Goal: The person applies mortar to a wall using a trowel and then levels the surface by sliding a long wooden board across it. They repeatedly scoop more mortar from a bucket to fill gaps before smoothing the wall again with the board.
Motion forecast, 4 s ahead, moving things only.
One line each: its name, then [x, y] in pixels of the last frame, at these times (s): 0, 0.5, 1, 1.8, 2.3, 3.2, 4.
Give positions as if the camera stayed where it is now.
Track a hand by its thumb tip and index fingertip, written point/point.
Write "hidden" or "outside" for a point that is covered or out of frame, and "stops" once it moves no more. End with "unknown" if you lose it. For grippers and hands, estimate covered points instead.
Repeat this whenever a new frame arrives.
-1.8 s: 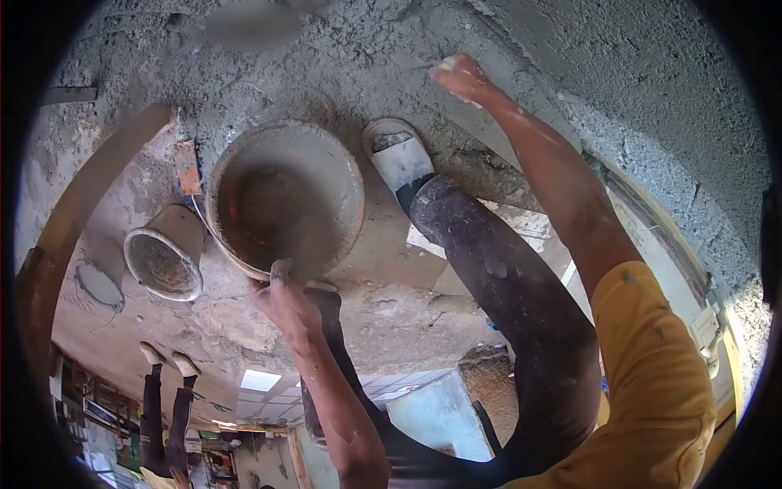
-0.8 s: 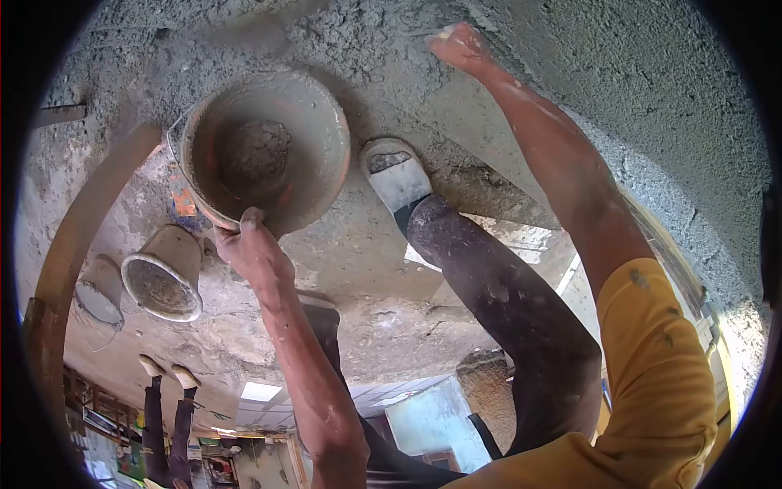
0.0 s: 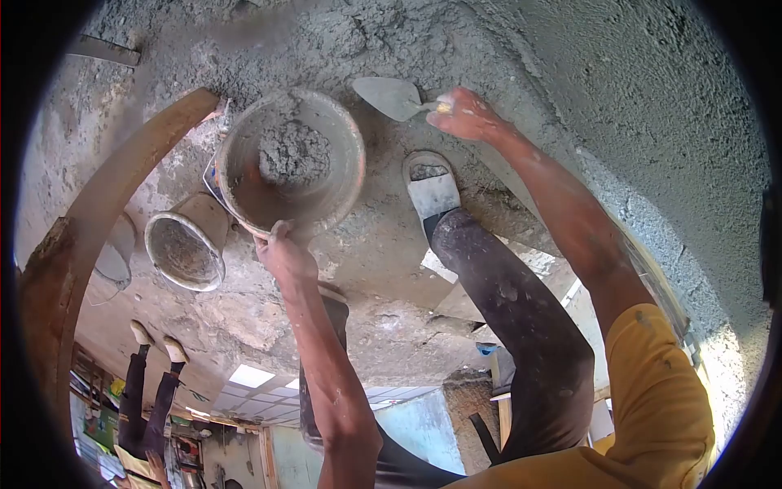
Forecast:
pointed trowel with wooden handle: [407, 104] [381, 38] [368, 71] [414, 44] [448, 34] [341, 180] [396, 272]
small cement-stained water bucket: [187, 244] [187, 244] [187, 244] [187, 244] [187, 244] [187, 244] [202, 300]
left hand: [288, 221]/[277, 210] [285, 213]/[275, 200] [285, 209]/[273, 193] [292, 205]/[277, 190] [288, 212]/[280, 201] [225, 269]/[251, 252] [231, 332]/[232, 324]
right hand: [433, 117]/[446, 108] [366, 47]/[386, 45] [382, 102]/[397, 95] [399, 59]/[421, 52] [431, 40]/[444, 50] [365, 227]/[376, 209] [399, 315]/[415, 304]

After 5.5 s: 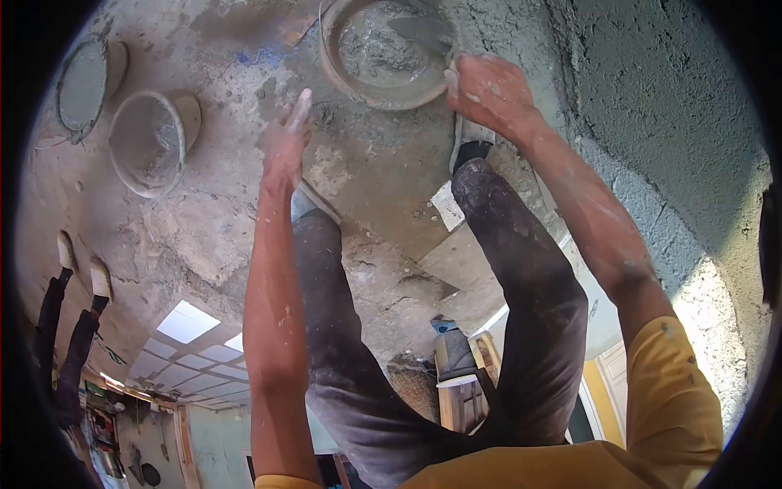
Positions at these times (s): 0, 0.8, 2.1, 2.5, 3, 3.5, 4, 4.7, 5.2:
large mortar bucket with wire handle: [389, 49] [408, 37] [401, 41] [406, 37] [404, 38] [399, 42] [407, 35] [390, 46] [397, 85]
pointed trowel with wooden handle: [437, 44] outside [436, 31] [434, 39] [422, 30] [421, 25] [428, 34] [418, 20] [424, 80]
left hand: [300, 98]/[294, 101] [379, 67]/[366, 71] [373, 68]/[365, 73] [376, 67]/[367, 71] [375, 68]/[363, 72] [368, 73]/[360, 78] [384, 72]/[373, 75] [365, 74]/[353, 78] [373, 126]/[365, 113]
right hand: [446, 91]/[456, 81] [453, 31]/[464, 21] [449, 61]/[451, 52] [433, 70]/[441, 69] [436, 60]/[448, 52] [439, 62]/[444, 53] [427, 71]/[437, 67] [430, 57]/[441, 49] [438, 101]/[442, 85]

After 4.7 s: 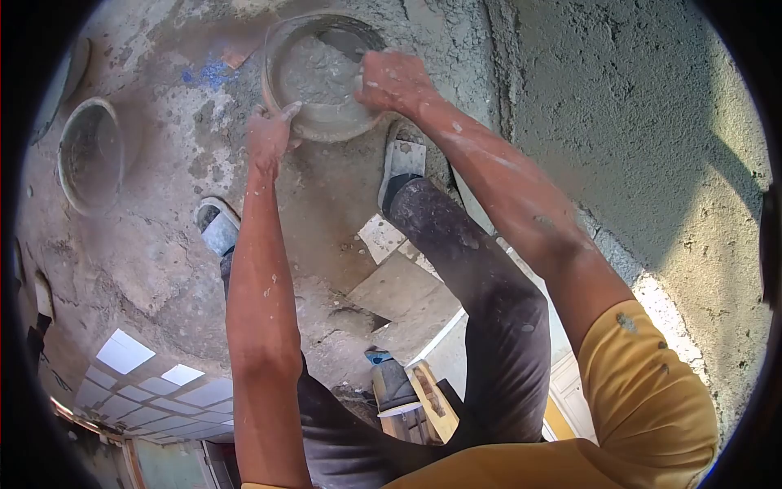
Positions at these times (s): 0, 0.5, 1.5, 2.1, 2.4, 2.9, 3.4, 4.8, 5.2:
large mortar bucket with wire handle: [328, 76] [330, 120] hidden hidden hidden hidden hidden hidden hidden
pointed trowel with wooden handle: [354, 51] [351, 114] hidden hidden hidden hidden hidden hidden hidden
left hand: [296, 106]/[285, 108] [296, 161]/[290, 147] unknown
right hand: [361, 90]/[374, 82] [363, 136]/[369, 120] outside unknown

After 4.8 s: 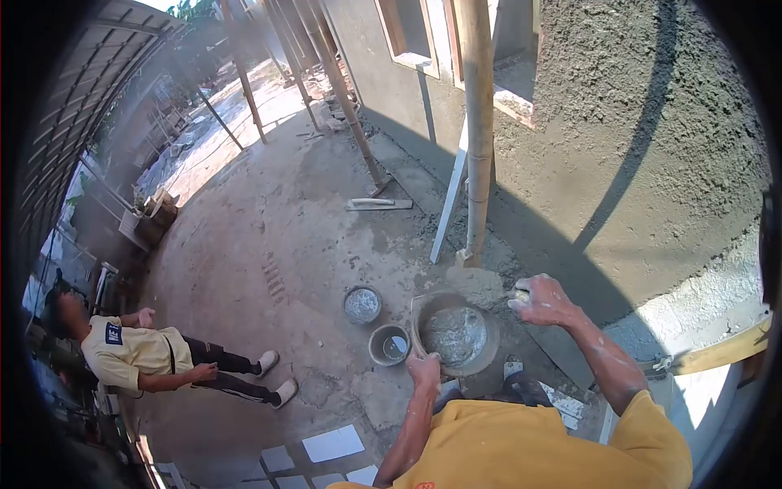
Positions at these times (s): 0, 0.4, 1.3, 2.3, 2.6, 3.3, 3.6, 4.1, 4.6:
large mortar bucket with wire handle: [455, 335] [432, 357] [473, 328] [369, 387] [343, 400] [364, 223] [375, 162] [389, 135] [378, 133]
pointed trowel with wooden handle: [491, 293] [562, 139] [492, 332] [559, 304] [513, 274] [384, 195] [387, 151] [405, 142] [370, 134]
left hand: [435, 357]/[424, 341] [431, 365]/[414, 352] [451, 349]/[440, 326] [364, 417]/[355, 410] [340, 424]/[330, 419] [350, 238]/[345, 235] [361, 174]/[360, 168] [370, 139]/[376, 135] [360, 133]/[368, 129]
right hand: [515, 307]/[520, 295] [612, 143]/[603, 143] [495, 344]/[499, 338] [564, 308]/[566, 315] [549, 418]/[557, 419] [389, 210]/[391, 205] [391, 162]/[392, 160] [391, 153]/[398, 155] [361, 137]/[366, 145]

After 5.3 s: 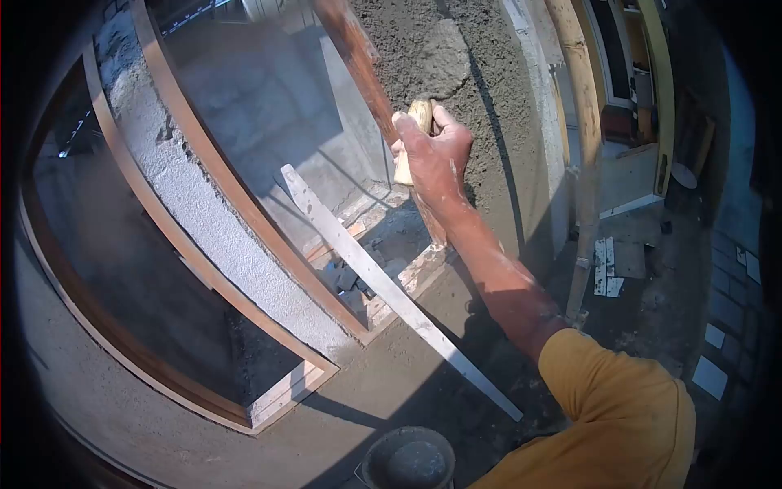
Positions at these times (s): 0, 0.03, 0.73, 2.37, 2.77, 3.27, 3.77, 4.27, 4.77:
large mortar bucket with wire handle: [408, 461] [406, 460] [418, 448] hidden [408, 436] [421, 431] [420, 420] [414, 428] [418, 435]
pointed trowel with wooden handle: [437, 79] [446, 55] [439, 411] [385, 2] [420, 405] [427, 446] [467, 129] [377, 77] [430, 434]
left hand: [413, 473]/[397, 465] [412, 473]/[395, 464] [412, 474]/[397, 462] [395, 432]/[379, 420] [401, 454]/[386, 441] [411, 460]/[397, 444] [416, 443]/[399, 433] [418, 449]/[399, 443] [411, 462]/[399, 450]
right hand: [397, 116]/[406, 121] [406, 90]/[418, 94] [460, 412]/[458, 406] [369, 66]/[369, 56] [441, 414]/[442, 407] [443, 445]/[442, 451] [463, 147]/[459, 149] [410, 115]/[404, 100] [452, 432]/[450, 424]

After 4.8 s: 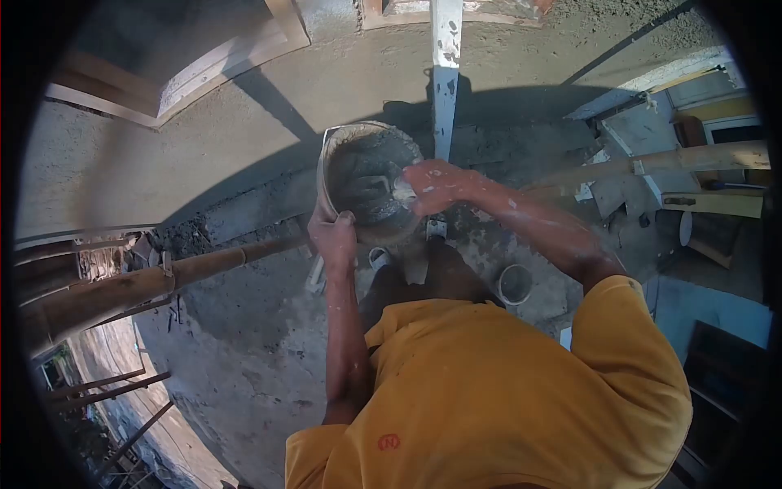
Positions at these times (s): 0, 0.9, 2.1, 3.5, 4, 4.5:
large mortar bucket with wire handle: [373, 181] [351, 186] hidden [436, 123] hidden hidden
pointed trowel with wooden handle: [389, 187] [367, 201] hidden [652, 18] hidden hidden
left hand: [347, 216]/[337, 190] [330, 234]/[318, 209] [345, 163]/[326, 139] [420, 165]/[403, 145] unknown
right hand: [418, 202]/[419, 189] [402, 225]/[389, 224] outside [663, 59]/[653, 52] unknown

